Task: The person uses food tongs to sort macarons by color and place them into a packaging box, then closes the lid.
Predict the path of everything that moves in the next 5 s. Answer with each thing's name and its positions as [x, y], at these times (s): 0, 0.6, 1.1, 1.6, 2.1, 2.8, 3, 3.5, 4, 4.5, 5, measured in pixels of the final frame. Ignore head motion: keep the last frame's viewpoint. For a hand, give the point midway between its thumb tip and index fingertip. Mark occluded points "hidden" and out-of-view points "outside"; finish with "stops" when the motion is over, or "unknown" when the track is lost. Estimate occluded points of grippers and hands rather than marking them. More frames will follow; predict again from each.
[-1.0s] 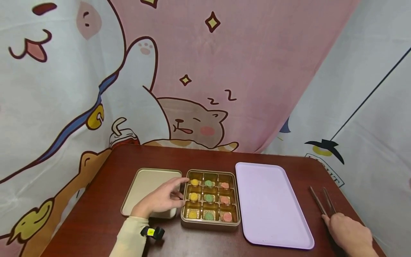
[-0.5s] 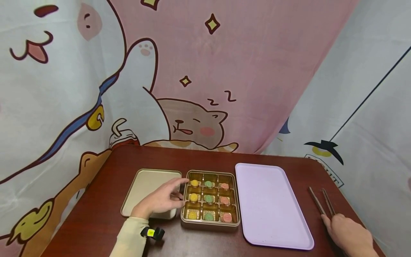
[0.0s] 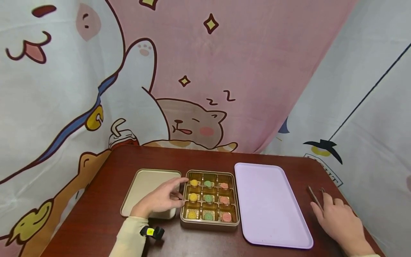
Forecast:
square gold tin lid: [152, 193] [152, 193] [152, 193] [152, 193] [153, 193] [151, 194] [149, 190] [157, 187] [163, 188] [188, 191] [213, 192]
left hand: [191, 191] [172, 187] [150, 185] [139, 189] [142, 190] [136, 186] [134, 183] [141, 176] [146, 176] [170, 179] [193, 180]
right hand: [325, 204] [257, 178] [212, 177] [187, 181] stops

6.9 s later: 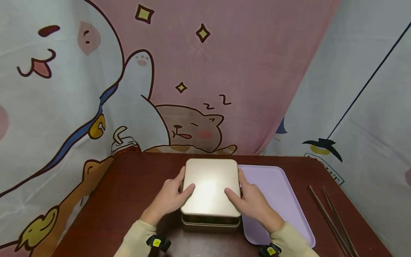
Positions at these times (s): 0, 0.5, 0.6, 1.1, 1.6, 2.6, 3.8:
square gold tin lid: [211, 186] [210, 194] stops
left hand: [194, 176] [194, 182] [194, 183] [195, 185] [194, 187] [205, 181] [205, 191]
right hand: [238, 178] [236, 186] [236, 187] [236, 189] [235, 190] [223, 183] [219, 196]

